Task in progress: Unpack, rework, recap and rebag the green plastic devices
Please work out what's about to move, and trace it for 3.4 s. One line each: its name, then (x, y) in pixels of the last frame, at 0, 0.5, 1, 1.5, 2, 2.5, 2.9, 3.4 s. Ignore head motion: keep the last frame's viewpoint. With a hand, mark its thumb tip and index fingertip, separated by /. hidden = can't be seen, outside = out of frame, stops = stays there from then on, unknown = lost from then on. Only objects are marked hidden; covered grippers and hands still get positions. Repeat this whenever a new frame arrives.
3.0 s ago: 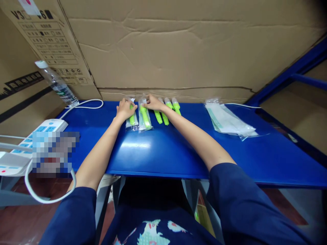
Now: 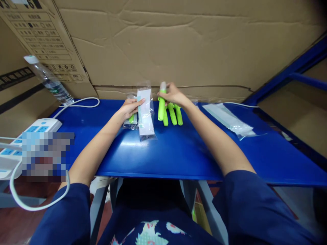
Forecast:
green plastic device with clear cap: (162, 102) (177, 88) (181, 87) (164, 96) (150, 120) (154, 117) (154, 117) (156, 120)
green plastic device with clear cap: (165, 116) (165, 116) (165, 116) (165, 116) (165, 116) (165, 116) (165, 116) (173, 105)
clear bag with white insert: (146, 113) (149, 114) (151, 116) (153, 121) (151, 124) (155, 120) (156, 120) (157, 123)
left hand: (145, 100)/(144, 102) (148, 101)/(148, 102) (150, 102)/(150, 103) (154, 103)/(156, 107) (157, 106)/(155, 107) (158, 106)/(151, 94) (165, 102)/(162, 94) (172, 96)/(167, 96)
right hand: (156, 95)/(162, 87) (170, 79)/(179, 67) (169, 78)/(180, 66) (157, 87)/(172, 72) (153, 95)/(149, 98) (186, 101)/(191, 96) (195, 106)/(203, 101) (179, 91)/(177, 97)

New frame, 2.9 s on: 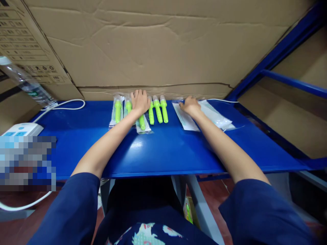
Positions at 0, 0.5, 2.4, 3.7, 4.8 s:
green plastic device with clear cap: (151, 112) (155, 104) (175, 84) (162, 99) (153, 109)
clear bag with white insert: (185, 116) (184, 119) (158, 121) (158, 129) (160, 135)
left hand: (151, 101)/(149, 93) (157, 96)/(153, 96) (162, 118)/(163, 105) (151, 100)/(155, 102) (153, 101)/(161, 99)
right hand: (180, 104)/(188, 99) (163, 91)/(163, 96) (181, 68)/(182, 68) (165, 81)/(168, 84) (145, 96)/(150, 90)

